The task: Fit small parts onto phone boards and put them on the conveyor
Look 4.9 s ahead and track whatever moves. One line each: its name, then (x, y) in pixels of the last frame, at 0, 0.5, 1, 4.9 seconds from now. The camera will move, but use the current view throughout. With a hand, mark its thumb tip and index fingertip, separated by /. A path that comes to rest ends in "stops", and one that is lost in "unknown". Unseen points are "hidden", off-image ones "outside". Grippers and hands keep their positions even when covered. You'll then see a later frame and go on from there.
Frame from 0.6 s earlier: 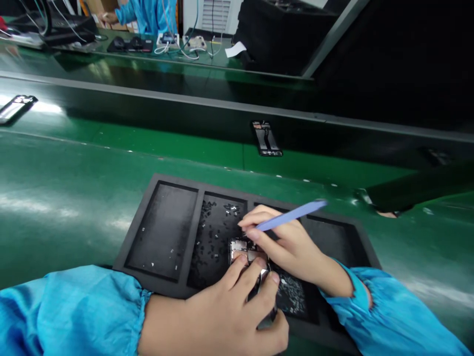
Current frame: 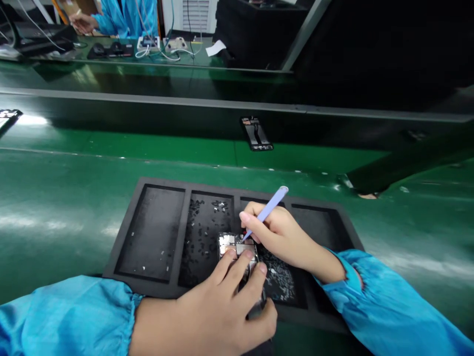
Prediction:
purple tweezers: (266, 212) (274, 205) (270, 204) (235, 227)
open phone with exposed board: (240, 277) (239, 276) (241, 275) (260, 309)
left hand: (265, 353)/(271, 302) outside/(272, 302) (258, 338)/(272, 301) outside
right hand: (239, 214)/(247, 232) (247, 204)/(242, 214) (246, 201)/(242, 211) (219, 233)/(215, 237)

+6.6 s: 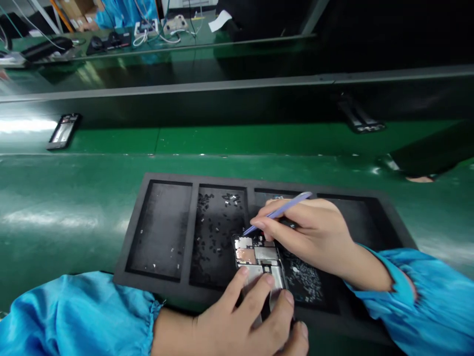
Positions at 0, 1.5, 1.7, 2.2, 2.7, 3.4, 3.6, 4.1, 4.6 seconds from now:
purple tweezers: (278, 213) (263, 197) (269, 191) (272, 190) (274, 190) (275, 190) (272, 190) (295, 155) (292, 146)
open phone with exposed board: (261, 285) (290, 291) (289, 288) (296, 288) (299, 287) (298, 287) (297, 289) (309, 354) (279, 308)
left hand: (290, 349)/(306, 328) (240, 262)/(244, 237) (240, 264)/(242, 237) (241, 266)/(245, 241) (241, 265)/(248, 238) (243, 268)/(250, 241) (242, 269)/(251, 242) (266, 336)/(243, 295) (244, 255)/(219, 200)
right hand: (252, 218)/(262, 231) (248, 193)/(258, 219) (255, 183)/(262, 212) (259, 181)/(263, 209) (263, 181)/(263, 208) (262, 183)/(270, 212) (261, 181)/(264, 207) (288, 137)/(280, 152) (305, 126)/(288, 131)

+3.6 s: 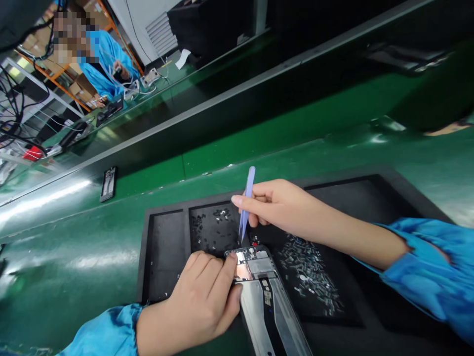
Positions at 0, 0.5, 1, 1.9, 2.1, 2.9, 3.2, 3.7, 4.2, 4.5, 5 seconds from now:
purple tweezers: (247, 203) (262, 161) (260, 153) (261, 157) (250, 155) (290, 182) (289, 182) (290, 179) (293, 179) stops
open phone with exposed board: (267, 305) (276, 346) (222, 296) (218, 121) stops
open phone with exposed board: (109, 184) (109, 184) (109, 184) (121, 186) (116, 183) (252, 283) (250, 281) (254, 279) stops
left hand: (237, 288)/(240, 259) outside/(232, 317) (227, 274)/(182, 232) (116, 186)/(106, 186) (110, 186)/(100, 187) (259, 339)/(216, 288) (272, 319)/(257, 274) (294, 320)/(268, 260) stops
right hand: (230, 198)/(247, 219) (248, 150)/(249, 162) (261, 135)/(252, 140) (245, 153)/(243, 165) (241, 150)/(239, 163) (267, 187)/(278, 199) (265, 187)/(280, 201) (265, 180)/(280, 195) (269, 182)/(288, 200) stops

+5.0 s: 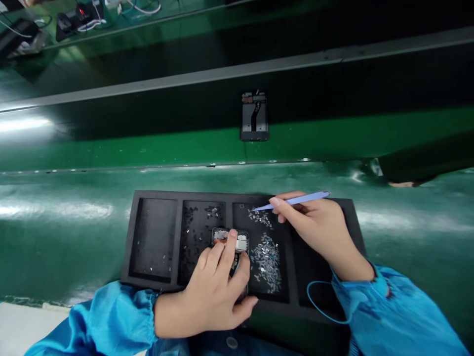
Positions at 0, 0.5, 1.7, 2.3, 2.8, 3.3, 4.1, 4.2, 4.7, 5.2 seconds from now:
purple tweezers: (291, 202) (288, 204) (257, 227) (275, 207) (214, 205) (207, 205) (207, 204) (230, 193) (256, 224) (262, 226)
open phone with exposed board: (230, 264) (224, 267) (183, 277) (182, 283) (160, 285) (161, 276) (170, 281) (185, 282) (210, 277) (219, 275)
right hand: (271, 200)/(276, 215) (265, 205)/(268, 213) (238, 227)/(228, 231) (259, 204)/(265, 211) (201, 208)/(201, 210) (196, 207)/(194, 211) (196, 202)/(202, 215) (216, 195)/(219, 213) (243, 221)/(236, 232) (249, 221)/(238, 222)

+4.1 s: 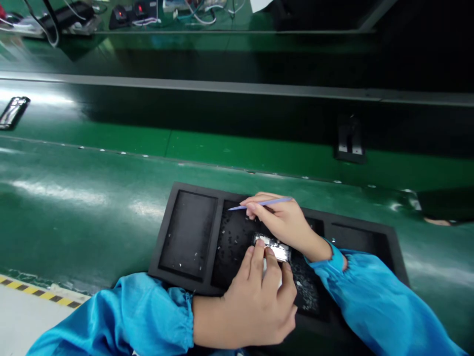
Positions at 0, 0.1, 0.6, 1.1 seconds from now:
purple tweezers: (260, 204) (295, 195) (314, 231) (325, 233)
right hand: (249, 200)/(249, 214) (279, 195)/(273, 214) (301, 226)/(284, 238) (313, 227)/(290, 227)

